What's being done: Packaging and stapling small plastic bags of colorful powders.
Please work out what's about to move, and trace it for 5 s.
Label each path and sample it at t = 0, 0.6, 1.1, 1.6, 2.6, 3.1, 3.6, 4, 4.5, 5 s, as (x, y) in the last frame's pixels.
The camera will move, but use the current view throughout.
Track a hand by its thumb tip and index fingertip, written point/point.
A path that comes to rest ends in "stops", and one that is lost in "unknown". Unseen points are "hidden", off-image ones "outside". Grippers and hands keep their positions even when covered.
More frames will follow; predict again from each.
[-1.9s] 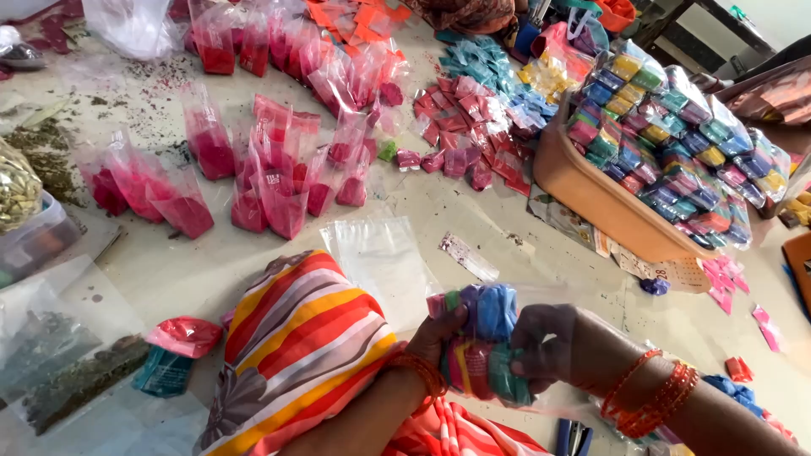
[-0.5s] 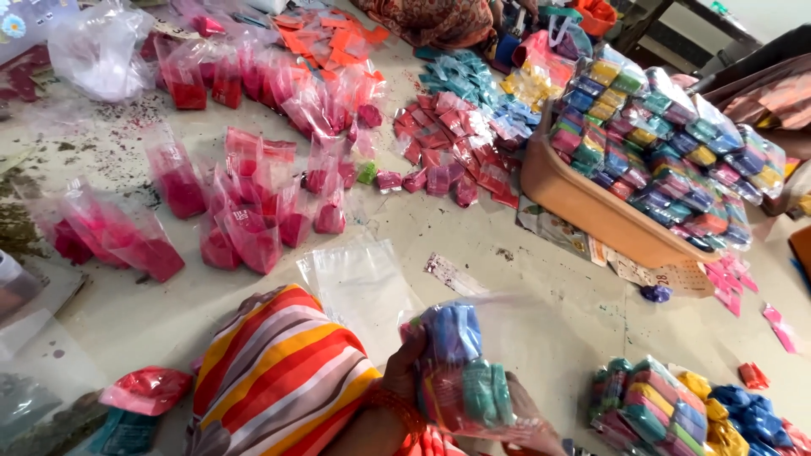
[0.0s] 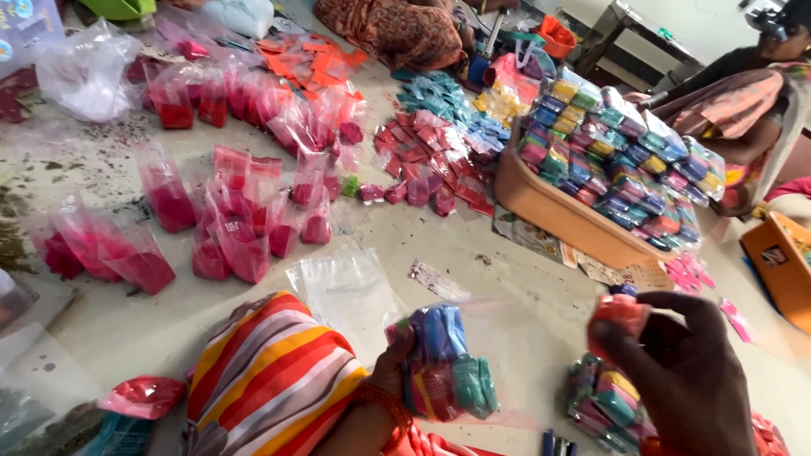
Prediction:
clear bag of multicolored powder packets: (444, 365) (446, 367) (447, 352) (504, 381) (508, 409) (508, 411) (489, 415) stops
small orange powder packet: (618, 319) (467, 330) (460, 314) (498, 342) (492, 396) (493, 396) (489, 409) (490, 409) (487, 411) (480, 412)
left hand: (407, 331)/(436, 330) (413, 332)/(452, 327) (404, 328)/(442, 320) (470, 404)/(475, 358) (493, 438)/(488, 386) (494, 435)/(491, 397) (486, 444)/(490, 400) (483, 443)/(489, 402) (490, 447)/(493, 402) (496, 448)/(495, 406)
right hand: (610, 329)/(636, 304) (481, 331)/(491, 324) (515, 345)/(507, 329) (576, 370)/(561, 360) (521, 444)/(520, 398) (564, 447)/(558, 389) (529, 425)/(531, 422) (525, 428)/(523, 426) (502, 404)/(497, 402) (491, 412)/(485, 400)

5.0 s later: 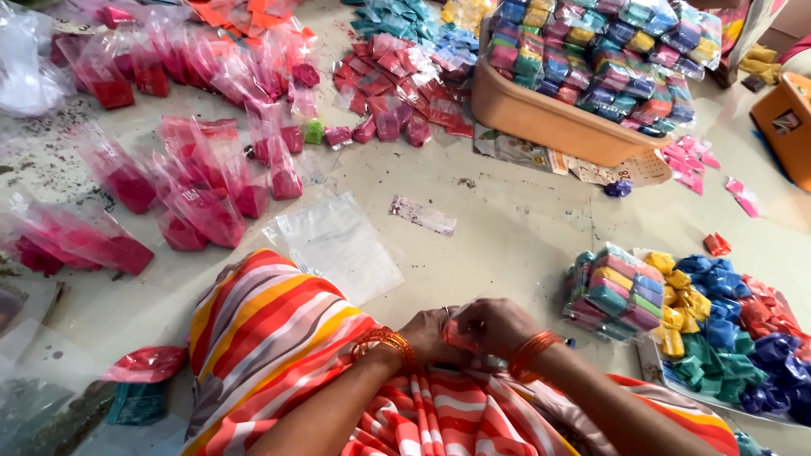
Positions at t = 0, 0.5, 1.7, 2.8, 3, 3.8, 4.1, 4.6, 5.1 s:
clear bag of multicolored powder packets: (464, 337) (465, 341) (477, 341) (485, 335) (485, 337) (484, 343) stops
small orange powder packet: (459, 334) (462, 336) (460, 335) (471, 333) (471, 334) (469, 345) (465, 349) (472, 345) (465, 345)
left hand: (474, 365)/(474, 326) (473, 367)/(472, 332) (473, 364)/(470, 320) (488, 318)/(478, 300) (495, 323)/(482, 304) (488, 323)/(490, 320) (488, 331)/(493, 329) (474, 330)/(481, 323) (466, 330)/(476, 325)
right hand: (471, 333)/(464, 322) (488, 352)/(494, 352) (484, 308)/(472, 312) (510, 321)/(497, 305) (505, 323)/(498, 302) (505, 351)/(511, 343) (501, 338)/(502, 335) (505, 330)/(506, 324) (501, 335)/(500, 333)

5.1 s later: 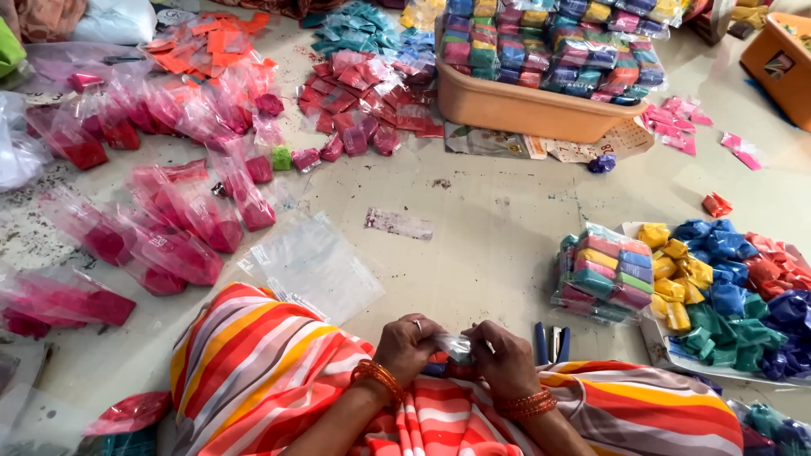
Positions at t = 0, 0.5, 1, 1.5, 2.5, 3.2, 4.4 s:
clear bag of multicolored powder packets: (452, 356) (446, 344) (439, 327) (441, 345) (442, 348) (442, 350) (447, 354)
small orange powder packet: (438, 358) (432, 333) (427, 304) (427, 332) (429, 336) (428, 334) (435, 342)
left hand: (438, 343)/(446, 336) (434, 315)/(437, 311) (436, 288)/(432, 284) (437, 310)/(443, 303) (442, 319)/(444, 312) (440, 305)/(441, 306) (444, 323)/(445, 316)
right hand: (475, 343)/(474, 341) (465, 316)/(469, 314) (454, 295)/(461, 295) (464, 316)/(461, 307) (469, 318)/(466, 317) (467, 328)/(466, 326) (462, 332)/(462, 313)

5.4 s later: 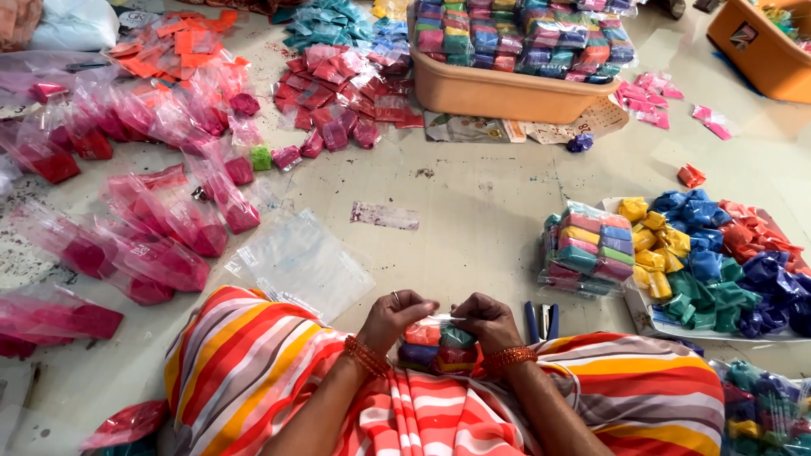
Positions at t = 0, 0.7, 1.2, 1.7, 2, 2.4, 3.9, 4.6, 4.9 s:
clear bag of multicolored powder packets: (438, 343) (449, 345) (451, 349) (452, 348) (451, 352) (450, 348) (446, 318) (442, 300) (438, 303)
small orange powder packet: (422, 334) hidden hidden hidden hidden hidden hidden (424, 271) (420, 276)
blue stapler: (541, 322) (541, 322) (541, 322) (498, 302) (467, 321) (458, 327) hidden hidden (503, 318)
left hand: (428, 306)/(432, 310) (442, 324)/(437, 319) (444, 329)/(443, 322) (441, 329)/(439, 324) (446, 332)/(444, 328) (450, 335)/(445, 329) (434, 319)/(424, 280) (405, 281)/(394, 273) (393, 270)/(430, 274)
right hand: (456, 321)/(459, 317) (458, 318)/(455, 314) (482, 301)/(482, 298) (483, 288)/(495, 279) (465, 340)/(459, 301) (463, 343)/(455, 314) (484, 297)/(503, 269) (496, 273)/(483, 285) (491, 274)/(453, 292)

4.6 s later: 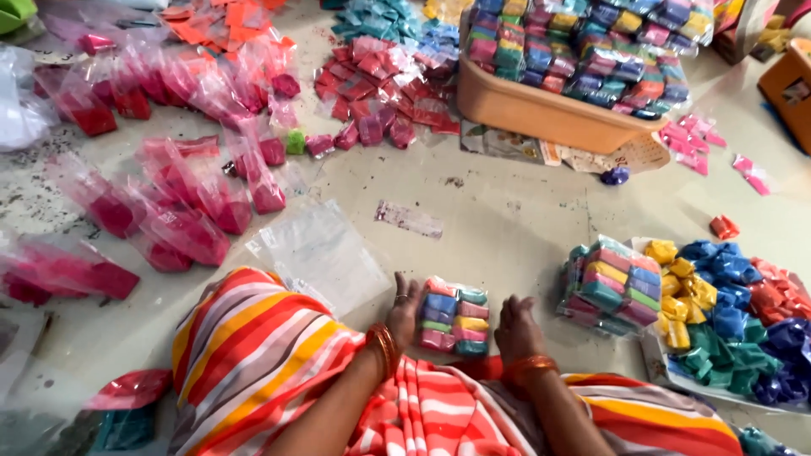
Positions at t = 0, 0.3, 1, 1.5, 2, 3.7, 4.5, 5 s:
clear bag of multicolored powder packets: (454, 318) (452, 323) (514, 309) (653, 270) (625, 279) stops
small orange powder packet: (440, 286) (437, 292) (492, 269) (638, 233) (612, 240) stops
small clear bag of pink powder: (265, 187) (265, 187) (265, 187) (265, 187) (265, 187) (265, 187) (239, 188) (348, 216)
left hand: (420, 295)/(408, 283) (412, 283)/(447, 291) (389, 279)/(420, 288) (387, 317)/(370, 278) (388, 297)/(386, 261) unknown
right hand: (513, 299)/(496, 308) (509, 300)/(466, 312) (537, 308)/(528, 303) (683, 260)/(673, 263) (513, 321)/(511, 307) (498, 338)/(492, 332) (489, 365)/(489, 313) (483, 374)/(484, 307)

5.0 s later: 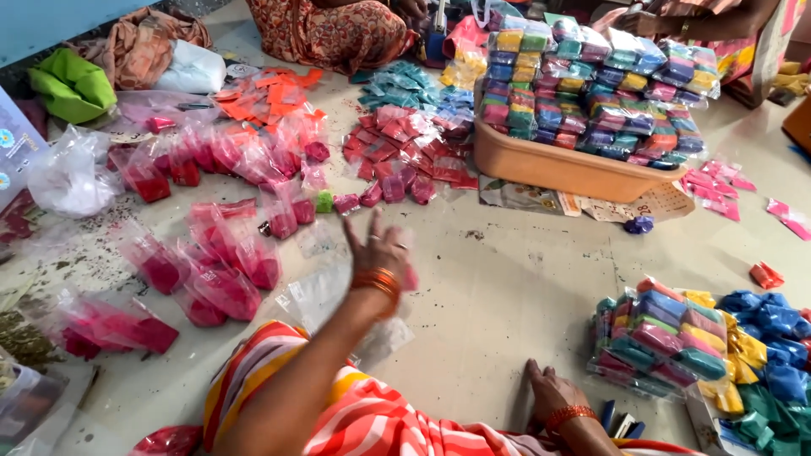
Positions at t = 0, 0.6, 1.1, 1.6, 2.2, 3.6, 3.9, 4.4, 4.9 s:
small clear bag of pink powder: (404, 269) (483, 381) (494, 391) (523, 361) (483, 382) (482, 400) (490, 405) (508, 417) (499, 398)
left hand: (399, 260)/(399, 253) (446, 381)/(430, 330) (495, 417)/(501, 373) (482, 394)/(476, 381) (451, 344)/(474, 370) (478, 366)/(490, 359) (487, 373)/(498, 367) (500, 392)/(514, 389) (493, 373)/(506, 368)
right hand: (534, 434)/(531, 360) (518, 370)/(501, 351) (525, 372)/(519, 365) (544, 356)/(539, 354) (520, 383)/(513, 377) (518, 373)/(517, 343) (525, 372)/(521, 361) (519, 371)/(521, 363) (568, 354)/(565, 343)

